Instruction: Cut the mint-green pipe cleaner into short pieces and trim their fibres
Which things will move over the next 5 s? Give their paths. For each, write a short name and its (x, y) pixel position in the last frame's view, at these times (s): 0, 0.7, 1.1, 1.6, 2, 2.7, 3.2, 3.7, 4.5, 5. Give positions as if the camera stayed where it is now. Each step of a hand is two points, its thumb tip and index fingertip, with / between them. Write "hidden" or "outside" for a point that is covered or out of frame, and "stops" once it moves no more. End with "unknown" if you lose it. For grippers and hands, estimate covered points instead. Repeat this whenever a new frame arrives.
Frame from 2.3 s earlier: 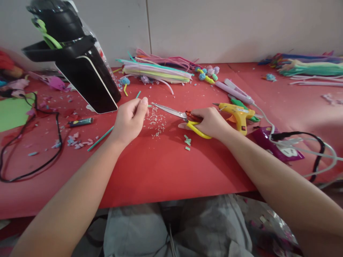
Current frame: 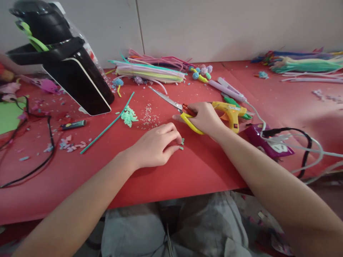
yellow-handled scissors: (180, 108) (179, 103) (174, 107) (176, 107) (182, 104) (177, 107) (176, 111) (183, 112) (179, 116) (180, 115)
short mint-green pipe cleaner piece: (181, 148) (163, 122) (166, 123) (167, 124) (170, 122) (169, 125) (167, 124) (144, 107) stops
left hand: (178, 146)/(180, 146) (159, 120)/(158, 123) (161, 121)/(161, 125) (162, 122)/(163, 126) (159, 122)/(160, 125) (165, 126)/(166, 128) (163, 121)/(160, 130) (141, 103)/(140, 116) stops
right hand: (173, 116)/(195, 116) (166, 119)/(180, 123) (163, 125)/(172, 128) (164, 126)/(171, 131) (171, 123)/(176, 128) (167, 125)/(177, 131) (164, 128)/(181, 128) (178, 122)/(195, 119) (177, 125)/(194, 122) (177, 125)/(195, 122)

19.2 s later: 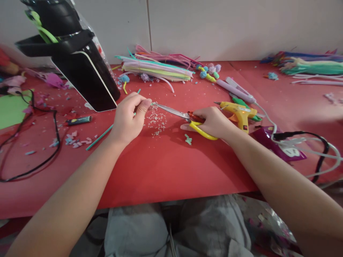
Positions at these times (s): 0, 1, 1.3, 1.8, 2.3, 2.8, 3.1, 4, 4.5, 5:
left hand: (152, 99)/(146, 112) (154, 98)/(146, 112) (152, 97)/(146, 113) (152, 96)/(145, 114) (148, 94)/(143, 116) (148, 95)/(139, 117) (150, 93)/(145, 114) stops

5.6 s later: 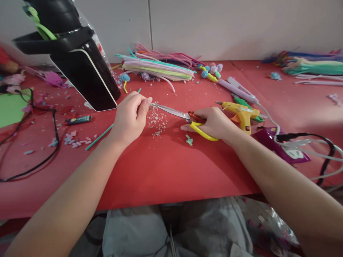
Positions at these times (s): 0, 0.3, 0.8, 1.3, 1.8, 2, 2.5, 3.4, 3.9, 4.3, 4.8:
yellow-handled scissors: (188, 116) (188, 116) (187, 116) (189, 113) (189, 107) (189, 106) (188, 107) (187, 108) (195, 103) (195, 100) (200, 94)
short mint-green pipe cleaner piece: (153, 104) (153, 104) (153, 104) (135, 101) hidden hidden hidden hidden hidden hidden hidden
short mint-green pipe cleaner piece: (188, 136) (188, 136) (188, 136) (188, 136) (188, 136) (188, 136) (188, 139) (187, 130) (187, 125) (184, 125) (183, 121)
left hand: (154, 98)/(144, 113) (153, 98)/(143, 112) (153, 99)/(144, 113) (137, 100)/(133, 111) (161, 115)/(153, 123) (183, 137)/(185, 137) (188, 140)/(188, 142) (187, 135)/(188, 132) (185, 128)/(185, 126) (182, 127)/(180, 122) (177, 125)/(178, 126)
right hand: (181, 129)/(204, 123) (181, 128)/(204, 123) (180, 128)/(204, 123) (181, 125)/(205, 121) (183, 119)/(206, 118) (184, 116)/(205, 116) (184, 118)/(202, 118) (180, 120)/(198, 121) (183, 123)/(193, 124) (184, 127)/(193, 120) (185, 120)/(195, 116)

